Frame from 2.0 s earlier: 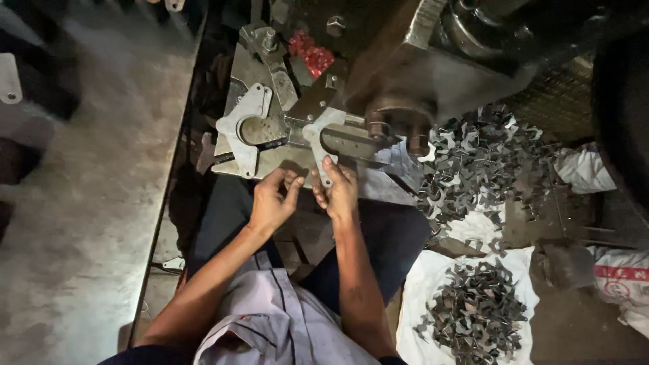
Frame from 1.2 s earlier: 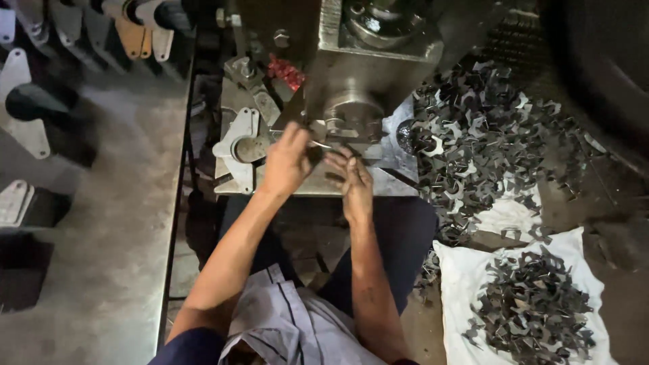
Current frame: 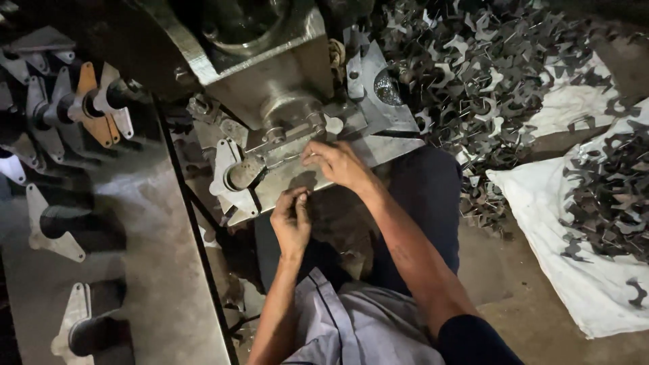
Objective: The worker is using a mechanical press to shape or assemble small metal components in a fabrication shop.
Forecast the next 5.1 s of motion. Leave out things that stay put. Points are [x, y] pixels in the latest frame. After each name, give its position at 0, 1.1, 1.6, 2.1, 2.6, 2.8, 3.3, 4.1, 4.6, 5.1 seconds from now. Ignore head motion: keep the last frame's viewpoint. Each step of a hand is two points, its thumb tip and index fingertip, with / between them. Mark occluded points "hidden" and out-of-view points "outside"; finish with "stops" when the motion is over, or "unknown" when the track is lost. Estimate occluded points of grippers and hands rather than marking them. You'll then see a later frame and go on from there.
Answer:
flat forked metal plate: [220, 181] [239, 178] [271, 153] [268, 144] [269, 152] [264, 141] [274, 172] [296, 143] [300, 128] hidden
flat forked metal plate: hidden [193, 188] [193, 188] [193, 188] [193, 188] [193, 188] [193, 188] [207, 172] [220, 182] [266, 161]
left hand: [300, 196]/[302, 191] [239, 187]/[233, 194] [256, 148]/[265, 160] [280, 180]/[278, 184] [285, 182]/[281, 183] [278, 179]/[258, 165] [258, 158]/[262, 156] [204, 182]/[183, 197] [217, 186]/[209, 196] [253, 148]/[260, 168]
right hand: [319, 158]/[306, 152] [350, 131]/[342, 139] [285, 159]/[288, 179] [286, 146]/[291, 163] [285, 152]/[289, 168] [303, 142]/[284, 176] [314, 160]/[297, 164] [294, 160]/[293, 150] [317, 137]/[320, 129] [288, 180]/[286, 187]

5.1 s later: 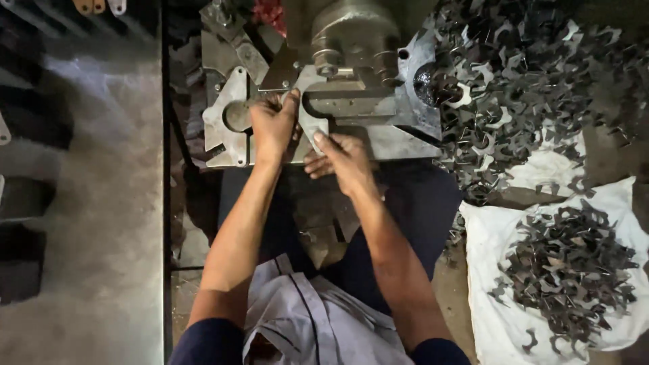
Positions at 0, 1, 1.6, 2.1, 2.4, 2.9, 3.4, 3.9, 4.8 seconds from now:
flat forked metal plate: [306, 109] [311, 110] [326, 115] [338, 119] [345, 117] [354, 113] [355, 97] hidden hidden
flat forked metal plate: [216, 116] [216, 116] [216, 116] [216, 116] [216, 116] [243, 110] [225, 102] [297, 141] [302, 115]
left hand: [295, 91]/[294, 115] [301, 141]/[293, 127] [310, 115]/[311, 109] [309, 151]/[311, 145] [314, 151]/[315, 147] [266, 131]/[255, 123] [218, 118]/[204, 126] [292, 145]/[286, 154] [299, 139]/[292, 137]
right hand: [321, 137]/[312, 144] [358, 104]/[311, 131] [340, 141]/[325, 130] [347, 135]/[339, 132] [354, 139]/[345, 133] [355, 132]/[350, 122] [370, 110]/[375, 106] [358, 145]/[334, 164] [332, 121]/[321, 135]

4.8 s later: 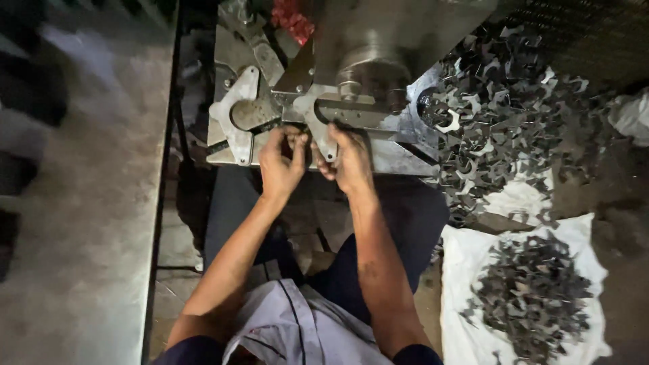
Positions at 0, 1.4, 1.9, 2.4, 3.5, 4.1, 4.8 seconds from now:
flat forked metal plate: [309, 114] [375, 126] [370, 110] hidden hidden hidden hidden
flat forked metal plate: [222, 112] [247, 104] [225, 105] [229, 96] [307, 111] [320, 109] [336, 132]
left hand: [304, 137]/[297, 134] [256, 123]/[231, 103] [226, 122]/[206, 127] [220, 110]/[198, 114] [295, 119]/[287, 121] [293, 140]/[285, 125] [321, 135]/[326, 124]
right hand: [338, 122]/[326, 135] [349, 136]/[358, 121] [366, 120]/[369, 106] [346, 144]/[340, 143] [325, 123]/[315, 144] [363, 112]/[321, 125] [349, 148]/[339, 147]

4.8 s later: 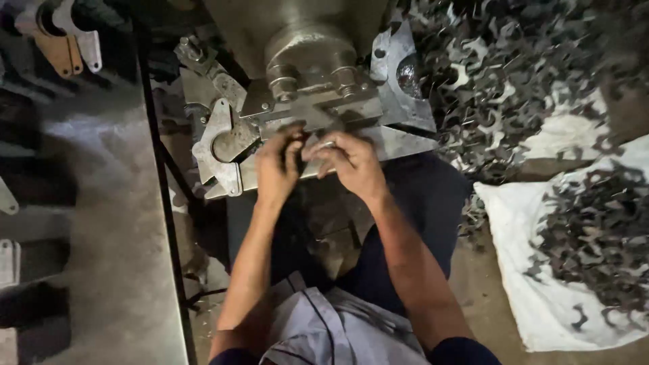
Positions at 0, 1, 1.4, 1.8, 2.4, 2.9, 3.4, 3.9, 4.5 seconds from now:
flat forked metal plate: [309, 134] [323, 98] hidden hidden hidden hidden hidden hidden hidden
flat forked metal plate: [206, 150] [208, 132] [207, 126] [222, 150] [280, 120] [278, 120] [296, 115] [284, 146] [320, 123]
left hand: [297, 141]/[299, 128] [203, 148]/[189, 162] [194, 151]/[186, 163] [220, 151]/[211, 164] [272, 140]/[265, 143] [273, 147]/[270, 146] [291, 130]/[280, 110] [277, 138]/[276, 123] [298, 151]/[299, 144]
right hand: [325, 146]/[315, 148] [346, 103]/[342, 96] [456, 83]/[430, 82] [285, 172]/[274, 184] [303, 134]/[301, 153] [301, 130]/[297, 150] [333, 125]/[311, 141] [329, 159]/[317, 163] [325, 141]/[311, 135]

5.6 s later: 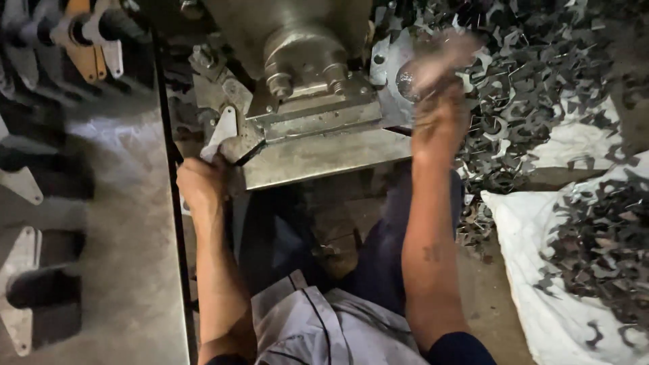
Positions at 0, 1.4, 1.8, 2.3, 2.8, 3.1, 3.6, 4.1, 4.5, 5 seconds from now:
flat forked metal plate: [217, 142] [282, 119] [281, 118] [302, 119] [322, 126] [331, 123] [356, 102] hidden hidden hidden
flat forked metal plate: hidden [212, 150] [212, 150] [212, 150] [212, 150] [221, 140] [228, 151] [289, 130] [292, 124] [293, 115]
left hand: [220, 155]/[203, 169] [274, 142]/[266, 140] [277, 144]/[268, 138] [275, 117]/[285, 107] [270, 152]/[269, 145] [222, 148]/[197, 148] [220, 152]/[213, 163] [281, 119]/[282, 139] [280, 113]/[284, 133] [296, 151]/[279, 134]
right hand: [446, 89]/[442, 81] [306, 131]/[306, 153] [304, 123]/[305, 142] [339, 112]/[316, 108] [341, 136]/[326, 134] [332, 133]/[324, 132] [356, 108]/[360, 97] [369, 118]/[350, 125] [312, 143]/[308, 155] [328, 136]/[311, 150]

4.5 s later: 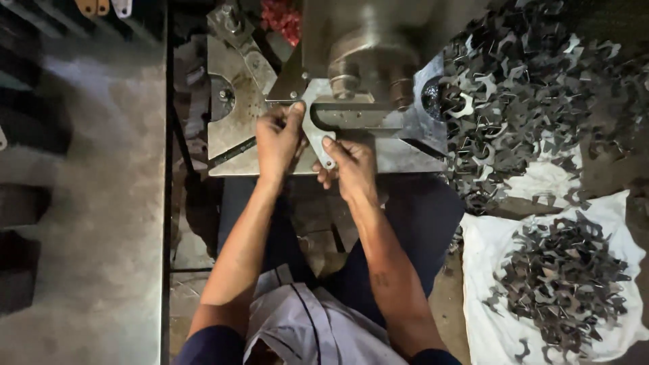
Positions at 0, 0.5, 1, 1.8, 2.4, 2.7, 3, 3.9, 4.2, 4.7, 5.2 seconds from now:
flat forked metal plate: [309, 120] [317, 112] [313, 146] [364, 127] [354, 123] [343, 172] hidden hidden hidden hidden hidden
stack of forked metal plates: outside outside outside outside outside outside outside outside outside [45, 193] [119, 219]
left hand: [300, 107]/[300, 128] [313, 149]/[299, 130] [291, 120]/[293, 121] [327, 154]/[328, 151] [325, 154]/[322, 155] [321, 153]/[318, 151] [326, 151]/[323, 150] [280, 156]/[272, 153] [87, 166]/[76, 159] [35, 176]/[30, 174] [95, 203]/[90, 205]
right hand: [327, 142]/[320, 154] [349, 140]/[326, 151] [361, 151]/[350, 128] [364, 150]/[350, 141] [368, 129]/[371, 114] [378, 153]/[381, 149] [472, 129]/[447, 126] [328, 140]/[328, 143] [334, 132]/[335, 140] [320, 127]/[323, 135] [217, 230]/[212, 230]

